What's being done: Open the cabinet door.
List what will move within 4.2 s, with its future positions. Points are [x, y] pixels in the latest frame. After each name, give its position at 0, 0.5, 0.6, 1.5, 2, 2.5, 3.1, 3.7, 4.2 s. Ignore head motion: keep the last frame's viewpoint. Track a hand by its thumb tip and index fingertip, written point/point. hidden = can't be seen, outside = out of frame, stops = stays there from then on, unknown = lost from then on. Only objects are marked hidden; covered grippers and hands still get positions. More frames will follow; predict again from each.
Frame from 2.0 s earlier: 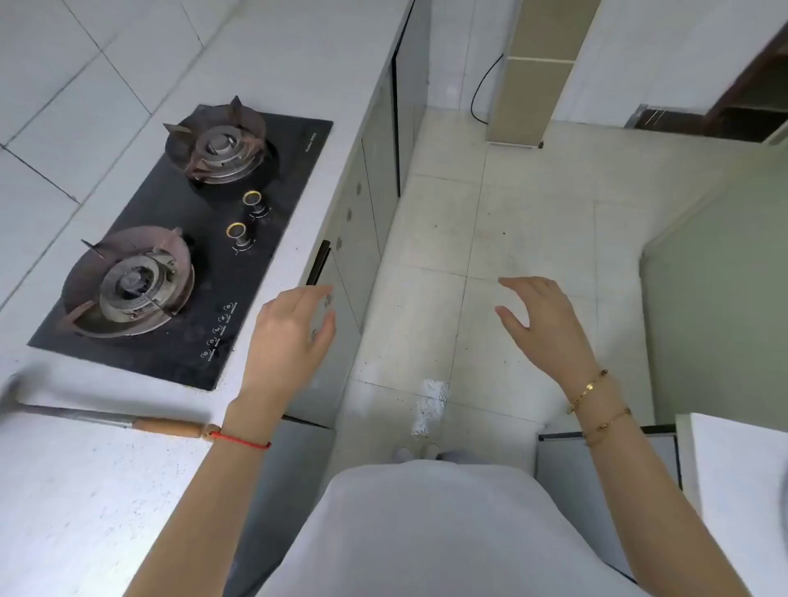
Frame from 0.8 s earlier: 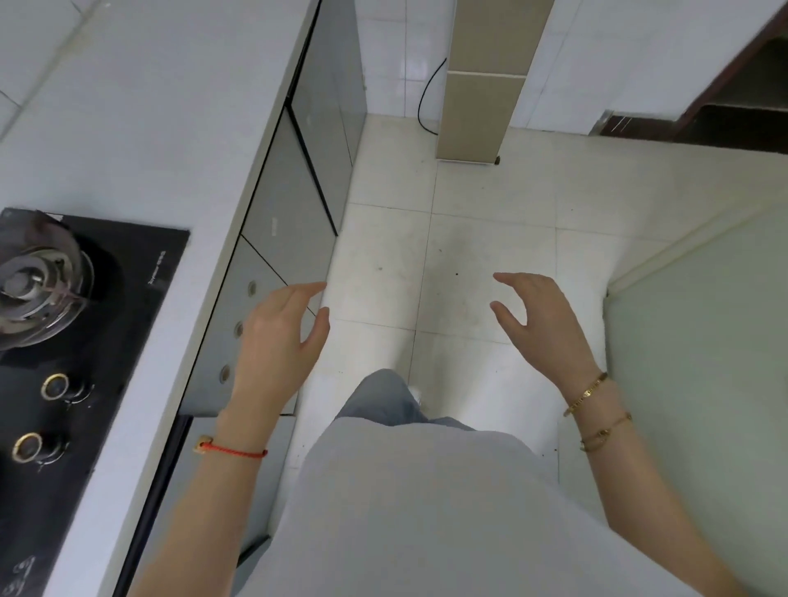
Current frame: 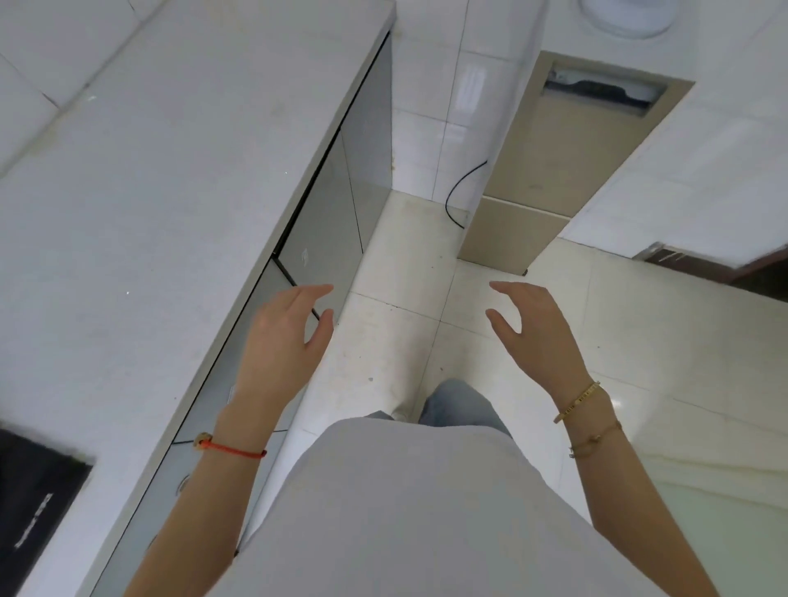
grey black-framed cabinet door: [240, 351] [240, 351] [240, 351] [240, 351] [240, 351] [240, 351] [240, 351] [267, 344] [279, 348]
left hand: [324, 315]/[326, 292] [337, 223]/[328, 209] [348, 217]/[336, 205] [377, 284]/[356, 278] [334, 266]/[314, 262] [320, 302]/[305, 300] [297, 300]/[285, 295] [259, 281]/[253, 281] [281, 291]/[276, 291]
right hand: [492, 312]/[494, 286] [451, 159]/[440, 146] [444, 141]/[431, 128] [406, 168]/[383, 163] [360, 164]/[339, 160] [340, 236]/[325, 232] [317, 261]/[303, 254] [307, 265]/[291, 256] [315, 279]/[296, 268]

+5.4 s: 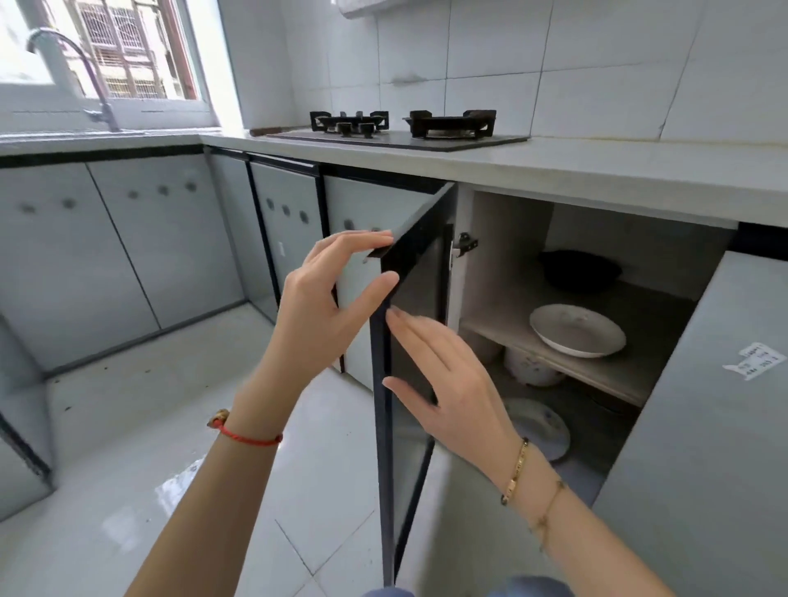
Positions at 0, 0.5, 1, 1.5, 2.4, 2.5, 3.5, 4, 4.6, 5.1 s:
grey black-framed cabinet door: [415, 357] [382, 326] [384, 334] [403, 379] stops
grey black-framed cabinet door: [714, 443] [714, 443] [714, 443] [714, 443] outside outside outside outside outside outside
left hand: [389, 270]/[387, 238] [254, 241]/[255, 216] [259, 243]/[253, 208] [431, 279]/[431, 249] [729, 327]/[708, 286] [723, 333]/[712, 294] outside unknown
right hand: [386, 371]/[397, 311] [270, 338]/[276, 272] [289, 329]/[294, 268] [489, 306]/[498, 266] [751, 295]/outside [755, 301]/outside outside unknown

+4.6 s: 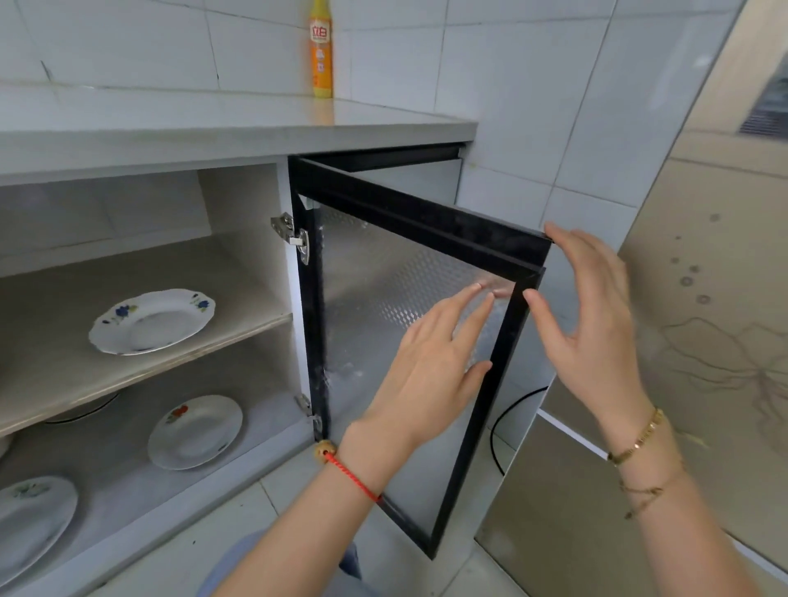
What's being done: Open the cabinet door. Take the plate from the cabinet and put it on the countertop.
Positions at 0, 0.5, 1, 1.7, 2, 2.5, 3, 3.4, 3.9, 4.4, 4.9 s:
scalloped plate with blue flowers: [153, 321] [153, 321] [153, 321] [153, 321] [153, 321] [153, 316] [124, 336] [13, 333] hidden outside outside
left hand: [489, 360]/[493, 291] [471, 355]/[481, 294] [271, 361]/[278, 316] [5, 397]/[2, 370] [52, 355]/[41, 342] [94, 336]/[93, 349] [46, 369]/[54, 375] outside unknown
right hand: [533, 285]/[556, 229] [525, 294]/[550, 234] [394, 323]/[391, 271] [206, 326]/[205, 305] [202, 308]/[205, 296] [198, 305]/[211, 313] [184, 326]/[189, 329] [133, 307]/[136, 302] outside outside outside

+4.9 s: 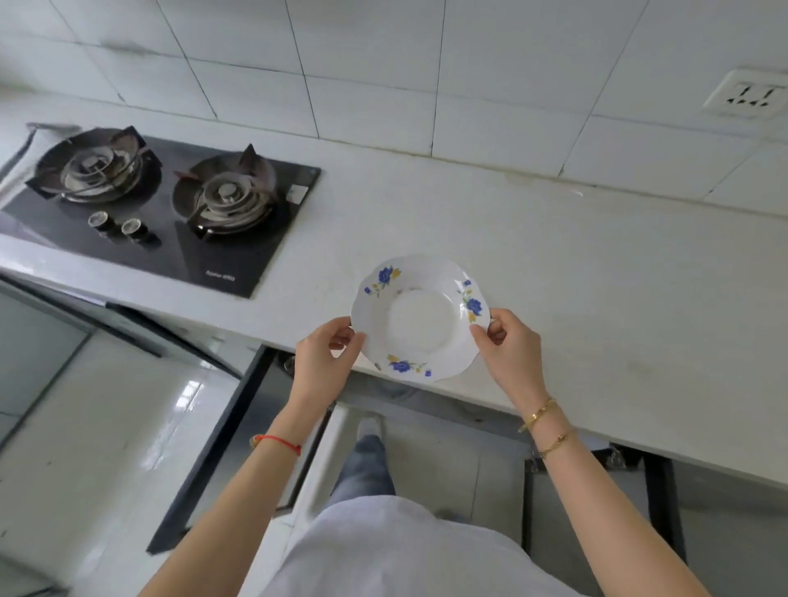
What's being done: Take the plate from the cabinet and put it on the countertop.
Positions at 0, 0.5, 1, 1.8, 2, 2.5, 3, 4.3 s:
scalloped plate with blue flowers: [420, 318] [381, 213] [396, 186] [401, 176] stops
left hand: [359, 334]/[361, 326] [333, 218]/[337, 215] [357, 188]/[358, 188] [364, 174]/[365, 173] [361, 170]/[358, 166] [340, 170]/[341, 156] [322, 250]/[327, 229] [310, 457]/[315, 435]
right hand: [475, 327]/[482, 329] [422, 223]/[426, 224] [428, 193]/[431, 192] [429, 182]/[434, 185] [431, 179]/[439, 180] [444, 189]/[454, 174] [460, 277]/[469, 253] [435, 453]/[438, 429]

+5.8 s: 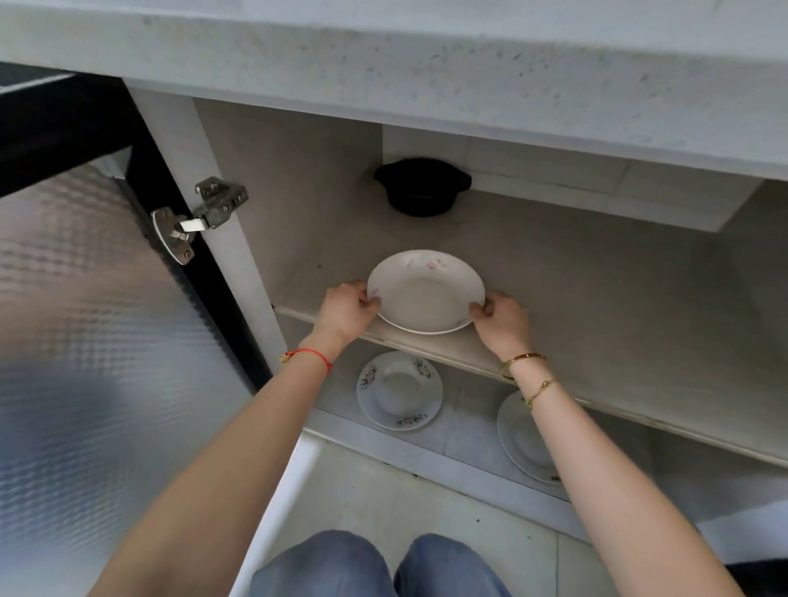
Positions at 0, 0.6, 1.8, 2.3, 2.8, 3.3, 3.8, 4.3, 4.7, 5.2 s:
round plate with pink flowers: [426, 292] [409, 329] hidden hidden outside outside outside outside outside outside
left hand: [375, 300]/[370, 303] [346, 333]/[350, 325] unknown
right hand: [473, 304]/[477, 308] [472, 344]/[474, 347] unknown

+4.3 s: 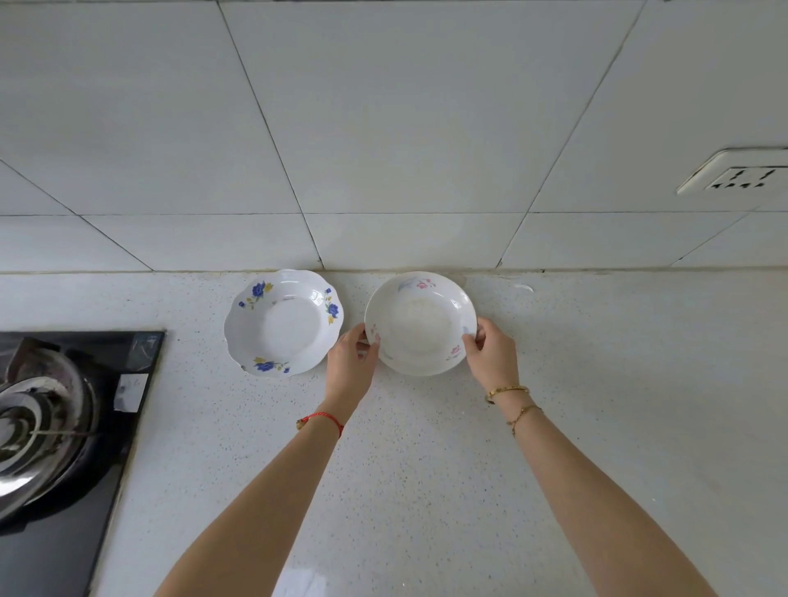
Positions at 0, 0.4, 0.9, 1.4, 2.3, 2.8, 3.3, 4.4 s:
left hand: [378, 341]/[377, 334] [371, 350]/[363, 333] [342, 454]/[336, 422] outside outside outside outside [416, 497]/[411, 485]
right hand: [464, 336]/[467, 333] [470, 341]/[482, 324] [513, 424]/[515, 388] outside outside outside outside [471, 495]/[476, 489]

